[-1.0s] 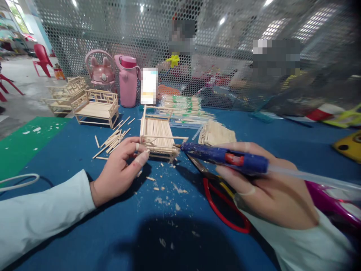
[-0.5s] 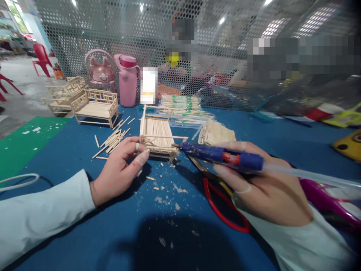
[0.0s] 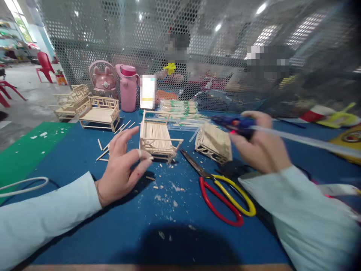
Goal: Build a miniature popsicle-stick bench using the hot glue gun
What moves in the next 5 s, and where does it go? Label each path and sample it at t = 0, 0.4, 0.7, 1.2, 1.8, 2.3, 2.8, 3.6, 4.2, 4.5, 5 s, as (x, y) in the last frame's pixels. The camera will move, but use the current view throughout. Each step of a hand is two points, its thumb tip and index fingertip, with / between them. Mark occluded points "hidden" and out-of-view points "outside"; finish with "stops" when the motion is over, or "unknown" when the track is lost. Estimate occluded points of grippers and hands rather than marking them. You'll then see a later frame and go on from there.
blue hot glue gun: (236, 123) (220, 132) (224, 139) stops
left hand: (148, 159)/(148, 159) (167, 156)/(156, 156) (164, 150)/(158, 153) (168, 159)/(163, 133) (161, 148)/(172, 113) (162, 149)/(164, 137) (159, 152)/(161, 143) (160, 148)/(158, 145) (159, 147)/(156, 149) (160, 147)/(156, 149) (160, 151)/(157, 147)
right hand: (225, 133)/(234, 117) (213, 132)/(212, 122) (177, 148)/(173, 149) (174, 143)/(175, 147) (172, 145)/(170, 148) (169, 147)/(168, 152) (170, 146)/(169, 149) (171, 146)/(166, 151) (168, 147)/(165, 147) stops

